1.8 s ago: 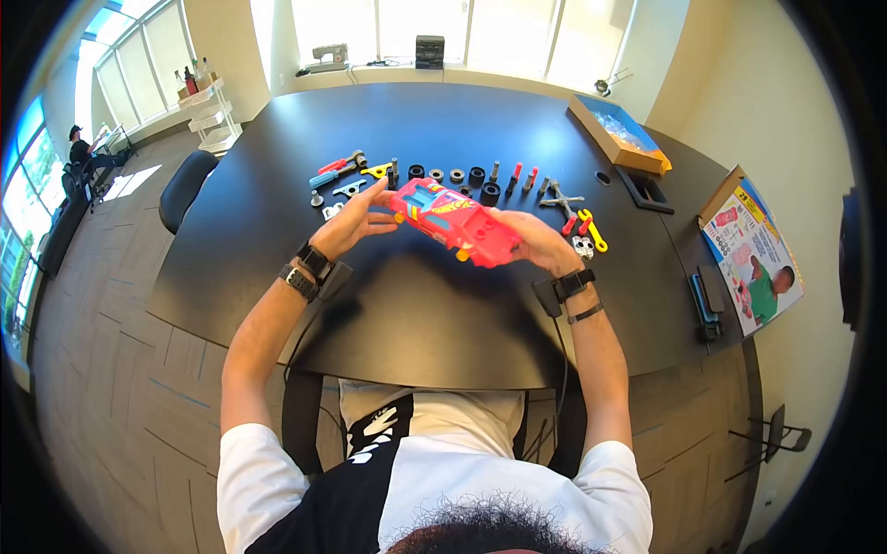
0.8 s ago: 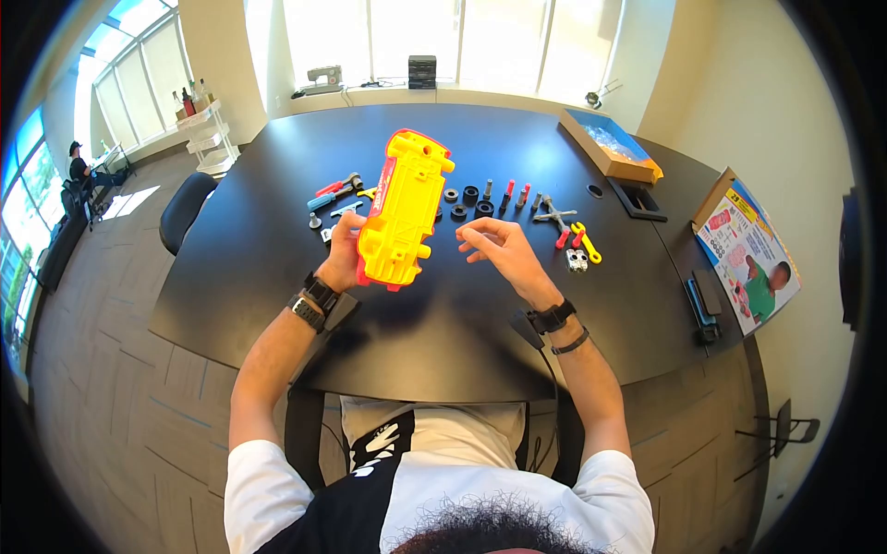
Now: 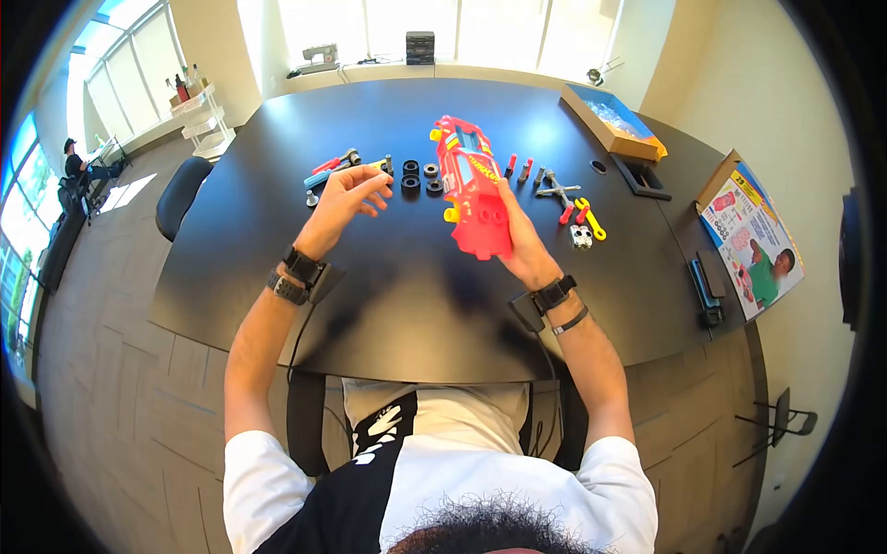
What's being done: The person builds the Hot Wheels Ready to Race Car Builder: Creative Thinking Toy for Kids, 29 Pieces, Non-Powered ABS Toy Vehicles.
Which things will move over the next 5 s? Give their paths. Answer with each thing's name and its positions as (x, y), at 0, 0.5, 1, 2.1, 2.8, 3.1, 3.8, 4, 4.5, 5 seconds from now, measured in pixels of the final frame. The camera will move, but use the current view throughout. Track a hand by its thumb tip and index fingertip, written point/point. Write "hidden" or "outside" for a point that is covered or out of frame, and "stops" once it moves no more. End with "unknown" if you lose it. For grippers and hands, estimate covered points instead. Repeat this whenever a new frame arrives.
red toy car body: (473, 187) (496, 178) (496, 184) (475, 182) (479, 177) (481, 178) (486, 180) (485, 183) (477, 187) (475, 186)
black toy tire: (410, 184) (410, 184) (412, 191) (441, 191) (460, 193) (462, 194) (468, 192) (468, 193) (460, 198) (458, 201)
black wheel rim ring: (434, 187) (434, 187) (434, 187) (434, 187) (434, 187) (434, 187) (434, 187) (430, 182) (453, 199) (453, 204)
left hand: (385, 175)/(390, 180) (406, 193)/(407, 180) (408, 194)/(404, 190) (449, 206)/(442, 180) (456, 221)/(441, 213) (422, 175)/(410, 183) (433, 190)/(434, 173) (427, 190)/(428, 175) (452, 212)/(450, 182) (452, 216)/(452, 184)
right hand: (500, 176)/(464, 183) (528, 171)/(493, 173) (527, 174)/(492, 176) (505, 176)/(473, 172) (508, 173)/(476, 171) (510, 176)/(480, 174) (514, 178)/(486, 175) (513, 178)/(486, 175) (507, 181)/(478, 177) (504, 180)/(476, 178)

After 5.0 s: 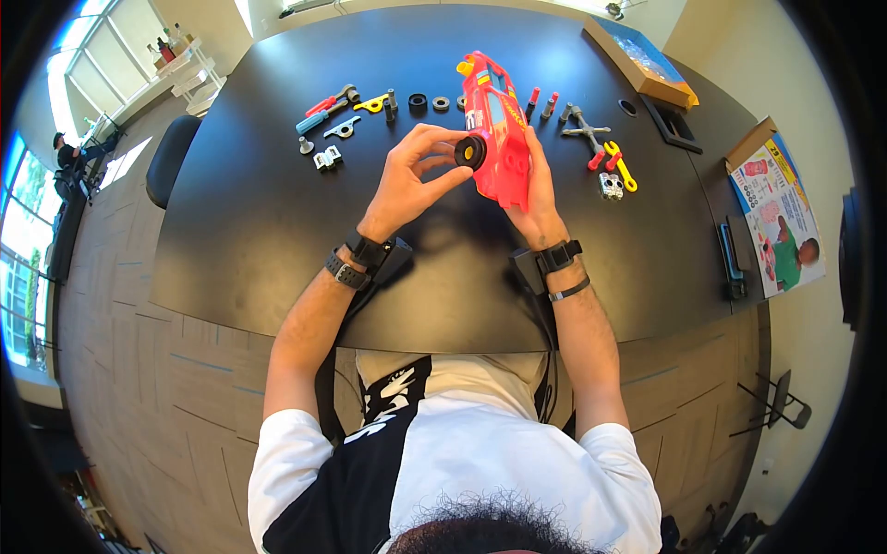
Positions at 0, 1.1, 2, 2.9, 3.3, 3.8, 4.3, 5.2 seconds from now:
red toy car body: (495, 129) (495, 131) (500, 126) (516, 122) (511, 126) (503, 129) (510, 127) (512, 125)
black toy tire: (475, 151) (477, 154) (476, 155) (495, 147) (490, 150) (483, 153) (488, 150) (494, 151)
black wheel rim ring: (468, 152) (468, 158) (473, 158) (494, 147) (490, 150) (483, 154) (489, 152) (494, 152)
black toy bolt: (388, 111) (388, 111) (388, 111) (388, 111) (390, 102) (466, 152) (483, 149) (491, 150)
left hand: (468, 167)/(468, 128) (468, 168)/(467, 134) (474, 162)/(464, 149) (387, 113)/(376, 103) (395, 90)/(391, 87) (475, 159)/(478, 138) (477, 155)/(473, 97) (484, 158)/(472, 116)
right hand: (531, 124)/(496, 118) (531, 126)/(492, 120) (539, 125)/(498, 118) (554, 125)/(516, 115) (550, 128)/(512, 115) (542, 127)/(503, 118) (550, 128)/(509, 115) (551, 128)/(510, 116)

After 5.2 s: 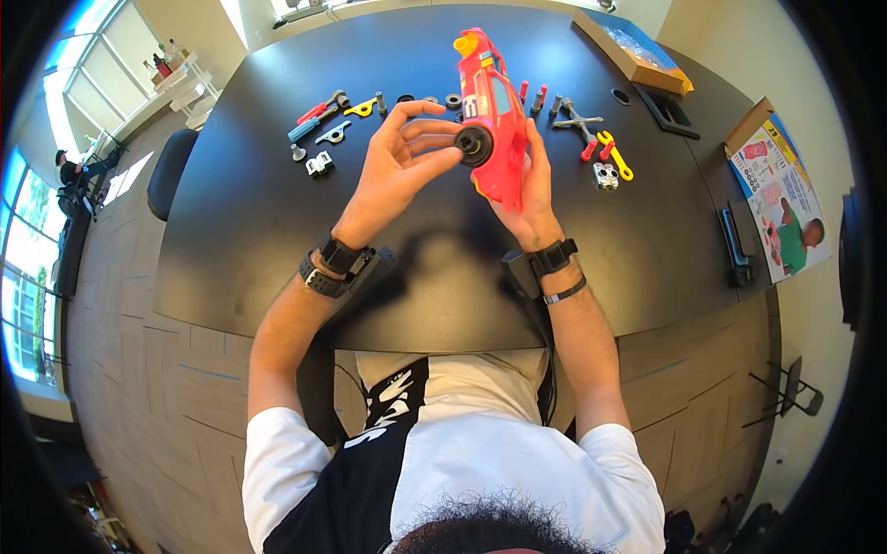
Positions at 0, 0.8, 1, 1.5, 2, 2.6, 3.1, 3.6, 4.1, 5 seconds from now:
black toy tire: (475, 145) (471, 149) (468, 150) (475, 145) (472, 146) (468, 150) (460, 155) (459, 161) (476, 150) (474, 151)
black wheel rim ring: (473, 145) (468, 149) (465, 150) (472, 145) (469, 146) (465, 150) (458, 155) (456, 161) (473, 150) (471, 151)
black toy bolt: (467, 143) (460, 146) (455, 146) (466, 143) (464, 146) (459, 149) (452, 154) (451, 161) (467, 150) (468, 151)
black toy tire: (405, 100) (405, 100) (405, 100) (405, 100) (405, 100) (407, 105) (416, 65) (435, 59) (460, 46) (459, 46)
gray wheel rim ring: (430, 101) (430, 101) (430, 101) (430, 101) (430, 101) (430, 101) (430, 101) (430, 101) (430, 101) (413, 70)
left hand: (461, 151)/(447, 110) (457, 154)/(457, 136) (454, 152)/(456, 133) (450, 188)/(435, 179) (420, 131)/(413, 130) (405, 111)/(402, 102) (418, 74)/(405, 52) (439, 74)/(427, 43) (421, 77)/(418, 75) (415, 71)/(410, 58)

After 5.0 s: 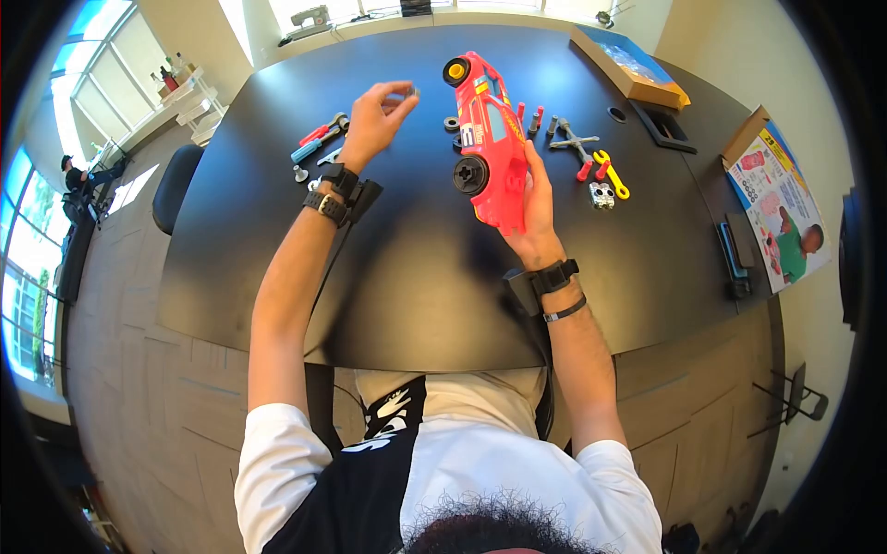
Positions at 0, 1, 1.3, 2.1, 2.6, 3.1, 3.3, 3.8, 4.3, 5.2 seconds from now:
gray wheel rim ring: (413, 94) (436, 72) (436, 74) (441, 75) (444, 74) (459, 68) (456, 70) (453, 72) (446, 75) (443, 75)
gray toy bolt: (375, 129) (375, 129) (375, 129) (375, 129) (375, 129) (375, 129) (380, 127) (383, 83) (419, 68) (419, 69)
left hand: (415, 95)/(410, 82) (448, 74)/(432, 61) (448, 77)/(431, 64) (440, 84)/(439, 57) (444, 88)/(436, 70) (383, 104)/(380, 94) (380, 120)/(373, 109) (384, 80)/(389, 81) (430, 68)/(431, 48) (425, 68)/(406, 39)

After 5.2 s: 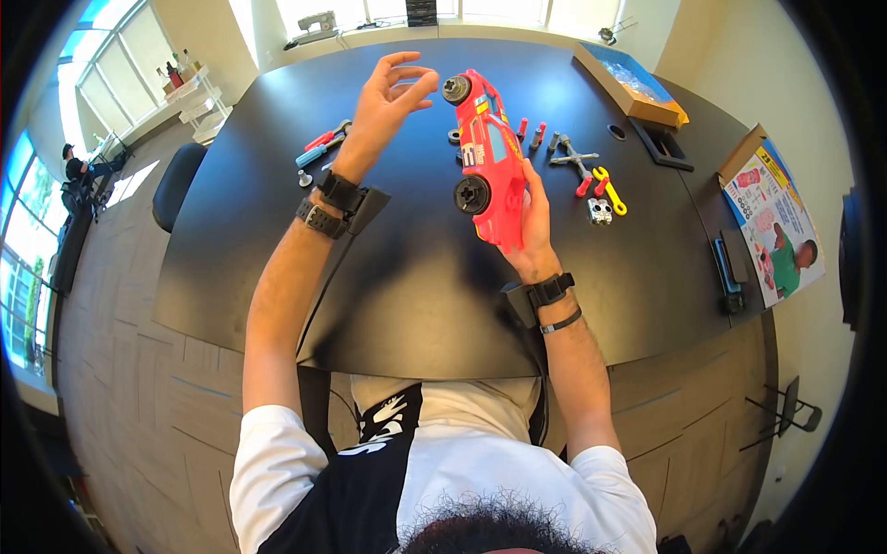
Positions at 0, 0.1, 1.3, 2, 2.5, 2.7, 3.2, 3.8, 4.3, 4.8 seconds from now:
red toy car body: (487, 159) (487, 159) (487, 159) (485, 160) (495, 156) (495, 155) (445, 159) (381, 161) (372, 165) (376, 169)
black toy tire: hidden hidden hidden hidden hidden hidden hidden (489, 153) (483, 154) (401, 184)
left hand: (435, 81)/(418, 51) (446, 84)/(428, 57) (445, 97)/(444, 80) (445, 92)/(438, 68) (449, 111)/(426, 108) (441, 99)/(420, 117) (424, 121)/(452, 137) (347, 137)/(399, 138) (342, 141)/(383, 140) (346, 147)/(387, 143)

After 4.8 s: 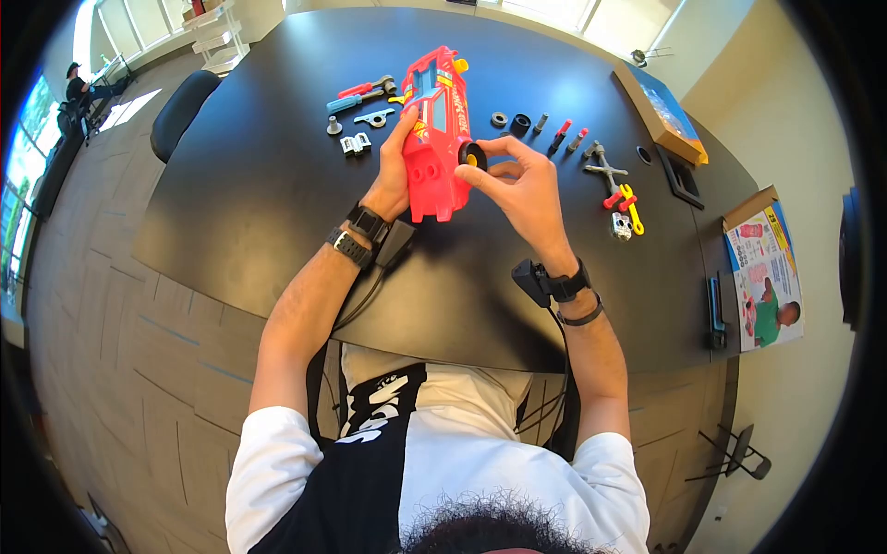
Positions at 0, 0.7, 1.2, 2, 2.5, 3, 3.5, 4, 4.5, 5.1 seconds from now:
black toy tire: (471, 158) (461, 157) (460, 154) (458, 156) (458, 161) (455, 160) (451, 165) (452, 167) (447, 151) (449, 155)
black wheel rim ring: (507, 142) (507, 140) (494, 125) (464, 159) (463, 163) (460, 161) (456, 164) (455, 165) (449, 151) (452, 155)
left hand: (412, 102)/(452, 110) (404, 101)/(442, 105) (401, 100)/(438, 102) (402, 100)/(444, 103) (403, 101)/(446, 106) (400, 101)/(445, 104) (399, 100)/(443, 106) (400, 101)/(443, 106) (392, 98)/(432, 96) (394, 100)/(433, 102)
right hand: (461, 166)/(475, 145) (511, 141)/(511, 128) (500, 138)/(499, 128) (465, 170)/(461, 136) (463, 171)/(458, 137) (461, 172)/(457, 134) (466, 176)/(445, 147) (470, 170)/(445, 148) (552, 114)/(538, 131) (558, 142)/(555, 127)

